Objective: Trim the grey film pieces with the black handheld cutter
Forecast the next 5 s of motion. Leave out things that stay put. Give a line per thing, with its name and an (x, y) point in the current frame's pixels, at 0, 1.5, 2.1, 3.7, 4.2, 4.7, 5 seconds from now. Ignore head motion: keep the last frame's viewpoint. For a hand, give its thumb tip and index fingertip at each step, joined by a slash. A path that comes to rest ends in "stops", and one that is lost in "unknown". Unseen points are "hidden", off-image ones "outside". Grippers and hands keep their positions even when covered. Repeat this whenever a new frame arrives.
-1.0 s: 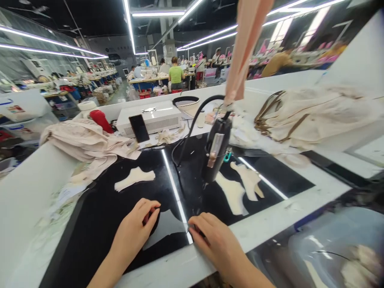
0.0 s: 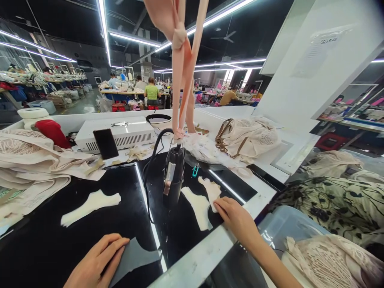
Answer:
grey translucent film piece: hidden (214, 191) (218, 189) (141, 271) (136, 254) (128, 254) (128, 243)
left hand: (117, 253)/(126, 239) (169, 253)/(179, 250) (217, 220)/(217, 208) (161, 280)/(162, 255) (138, 265)/(138, 260) (124, 256)/(123, 262) (117, 246)/(112, 253)
right hand: (216, 204)/(213, 209) (222, 188)/(220, 193) (230, 179)/(225, 183) unknown

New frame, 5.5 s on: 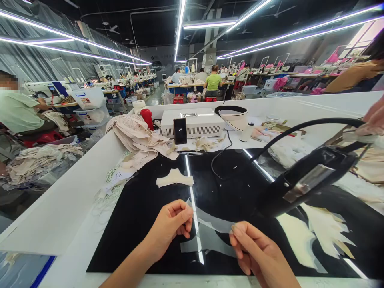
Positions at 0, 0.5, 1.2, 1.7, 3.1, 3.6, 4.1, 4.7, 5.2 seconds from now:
grey translucent film piece: (211, 221) (208, 222) (212, 219) (212, 233) (209, 251) (209, 234) stops
left hand: (197, 208)/(188, 219) (195, 205)/(185, 214) (195, 208)/(189, 211) (201, 220)/(195, 224) (218, 245)/(216, 251) (206, 232)/(204, 222) (199, 233)/(197, 241) stops

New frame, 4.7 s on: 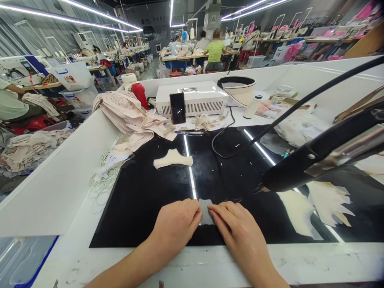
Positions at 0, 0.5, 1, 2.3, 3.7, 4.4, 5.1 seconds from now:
black handheld cutter: (330, 150) (330, 150) (330, 150) (336, 149) (271, 158) (259, 157) (291, 166)
grey translucent film piece: (205, 213) (205, 213) (208, 209) (217, 217) (218, 216) (217, 216) (216, 214)
grey translucent film piece: (205, 210) (205, 210) (208, 207) (217, 216) (218, 216) (217, 216) (215, 213)
left hand: (197, 211)/(195, 218) (197, 211)/(194, 217) (207, 219)/(210, 217) (201, 218)/(208, 220) (204, 216)/(210, 216) (206, 217)/(211, 216) (216, 226)/(212, 218)
right hand: (215, 211)/(208, 209) (214, 210)/(208, 210) (214, 211)/(207, 208) (294, 178)/(320, 139) (237, 171)/(248, 152) (228, 169)/(240, 150) (255, 179)/(263, 158)

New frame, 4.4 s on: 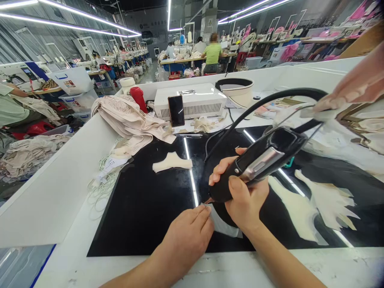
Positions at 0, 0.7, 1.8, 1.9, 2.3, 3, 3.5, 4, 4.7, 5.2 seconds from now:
black handheld cutter: (258, 162) (288, 169) (308, 193) (311, 195) (320, 194) (328, 204) (337, 194) (256, 185) (236, 187) (248, 189)
grey translucent film piece: (218, 222) (216, 218) (210, 214) (210, 214) (211, 215) (212, 215) (216, 215) (200, 221) (200, 229) (195, 228)
grey translucent film piece: (218, 221) (216, 218) (210, 214) (210, 214) (211, 215) (212, 215) (216, 215) (200, 221) (200, 229) (195, 228)
left hand: (207, 222)/(212, 221) (217, 232)/(213, 223) (230, 242)/(231, 228) (228, 241)/(231, 230) (226, 241)/(232, 232) (227, 242)/(233, 234) (224, 238)/(231, 229) (183, 233)/(186, 219) (186, 229)/(189, 228) (179, 231)/(184, 225)
right hand: (227, 174)/(239, 154) (255, 185)/(262, 162) (279, 213)/(287, 184) (282, 214)/(290, 185) (286, 213)/(295, 185) (294, 218)/(303, 190) (293, 218)/(307, 186) (218, 213)/(232, 184) (201, 213)/(215, 186) (208, 218)/(222, 186)

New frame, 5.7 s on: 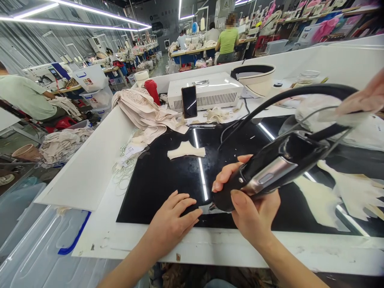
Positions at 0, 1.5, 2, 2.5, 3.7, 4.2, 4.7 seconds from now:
black handheld cutter: (268, 170) (287, 162) (300, 154) (291, 158) (293, 180) (310, 174) (331, 164)
grey translucent film piece: (211, 209) (219, 213) (228, 208) (228, 208) (218, 211) (220, 203) (211, 197)
grey translucent film piece: (211, 209) (219, 213) (228, 208) (228, 208) (218, 211) (220, 203) (211, 197)
left hand: (195, 217)/(202, 212) (198, 217)/(206, 215) (214, 223)/(230, 196) (223, 233)/(230, 194) (222, 235)/(229, 195) (219, 227)/(224, 203) (195, 180)/(200, 181)
right hand: (228, 186)/(241, 163) (239, 185)/(253, 157) (243, 169)/(267, 149) (243, 172)/(262, 153) (245, 194)/(253, 169) (260, 187)/(269, 162) (276, 174)/(288, 155)

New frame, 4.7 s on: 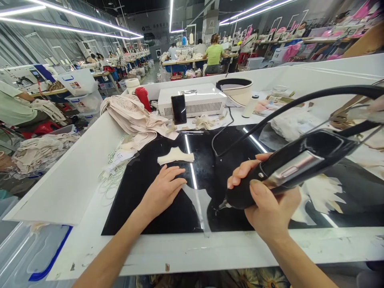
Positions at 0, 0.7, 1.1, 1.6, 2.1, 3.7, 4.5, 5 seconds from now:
black handheld cutter: (288, 166) (263, 161) (252, 157) (252, 163) (257, 172) (263, 165) (246, 170) (252, 165)
left hand: (183, 186)/(188, 186) (205, 231)/(209, 195) (205, 233)/(208, 195) (204, 232)/(208, 195) (203, 232)/(209, 195) (199, 201)/(202, 200) (199, 210)/(203, 202) (197, 205)/(202, 200)
right hand: (248, 177)/(258, 160) (227, 172)/(239, 155) (220, 169)/(232, 153) (218, 176)/(230, 159) (223, 186)/(231, 165) (237, 163)/(255, 151) (212, 184)/(225, 165) (220, 175)/(233, 160)

